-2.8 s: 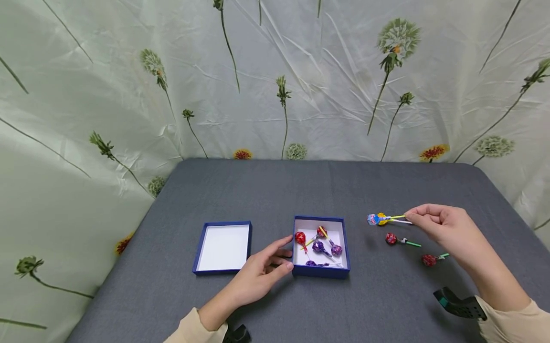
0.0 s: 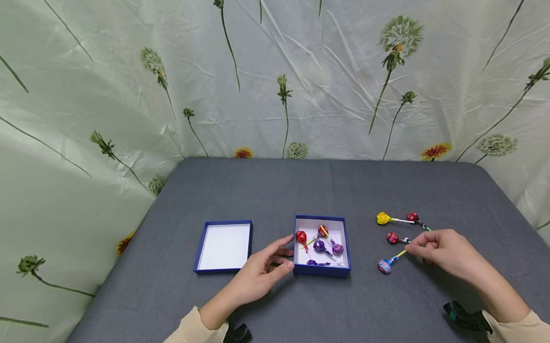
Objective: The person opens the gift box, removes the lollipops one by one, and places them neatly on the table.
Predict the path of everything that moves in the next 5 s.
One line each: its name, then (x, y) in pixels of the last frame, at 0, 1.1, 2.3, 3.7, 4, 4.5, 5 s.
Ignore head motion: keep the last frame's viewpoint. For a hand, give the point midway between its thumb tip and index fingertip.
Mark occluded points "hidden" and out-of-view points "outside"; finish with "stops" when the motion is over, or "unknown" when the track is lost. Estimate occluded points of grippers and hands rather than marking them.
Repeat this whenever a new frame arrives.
right hand: (408, 251) (397, 239) (341, 229) (317, 234) (318, 232) (329, 231) (334, 230)

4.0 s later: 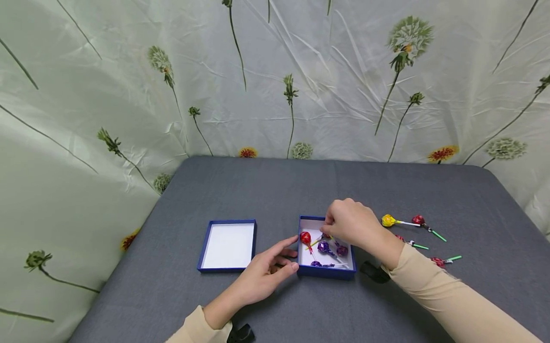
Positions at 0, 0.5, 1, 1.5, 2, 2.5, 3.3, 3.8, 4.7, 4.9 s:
light purple lollipop with yellow stick: (341, 250) (341, 250) (335, 251) (337, 240) (346, 221) (355, 209) (365, 200) (367, 201) (371, 204) (371, 204)
right hand: (323, 234) (335, 232) (339, 232) (343, 220) (358, 205) (369, 194) (380, 187) (383, 190) (389, 197) (390, 199)

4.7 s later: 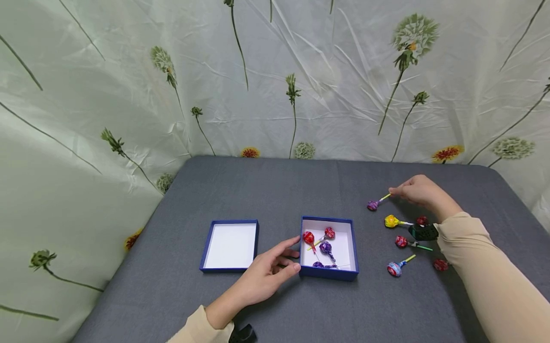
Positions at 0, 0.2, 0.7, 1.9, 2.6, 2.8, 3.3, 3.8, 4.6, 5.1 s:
right hand: (393, 198) (393, 200) (395, 202) (394, 194) (369, 193) (363, 196) (352, 211) (344, 233) (344, 259) (344, 264)

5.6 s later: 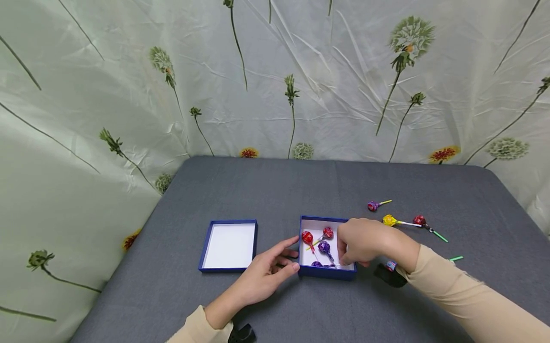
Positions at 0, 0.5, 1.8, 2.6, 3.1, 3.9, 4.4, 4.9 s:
dark purple lollipop with white stick: (318, 265) (318, 265) (317, 264) (316, 260) (314, 259) (317, 255) (317, 246) (323, 239)
right hand: (342, 267) (344, 270) (341, 270) (338, 260) (333, 252) (329, 243) (335, 236) (344, 230)

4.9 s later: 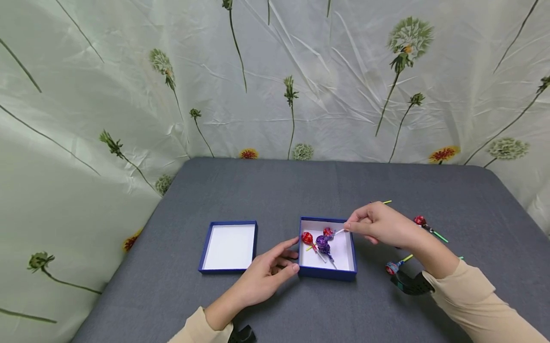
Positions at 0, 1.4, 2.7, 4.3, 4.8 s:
dark purple lollipop with white stick: (323, 240) (400, 226) (441, 246) hidden (438, 243)
right hand: (344, 231) (431, 226) (470, 243) unknown

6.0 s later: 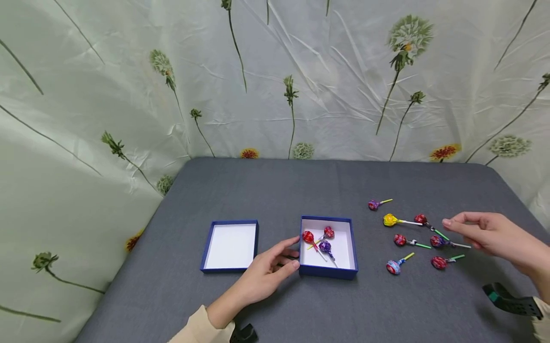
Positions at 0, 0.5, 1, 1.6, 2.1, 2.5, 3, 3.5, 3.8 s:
right hand: (444, 229) (427, 232) (404, 235) (379, 238) (356, 245) (347, 251) (340, 255) (333, 261) (332, 264)

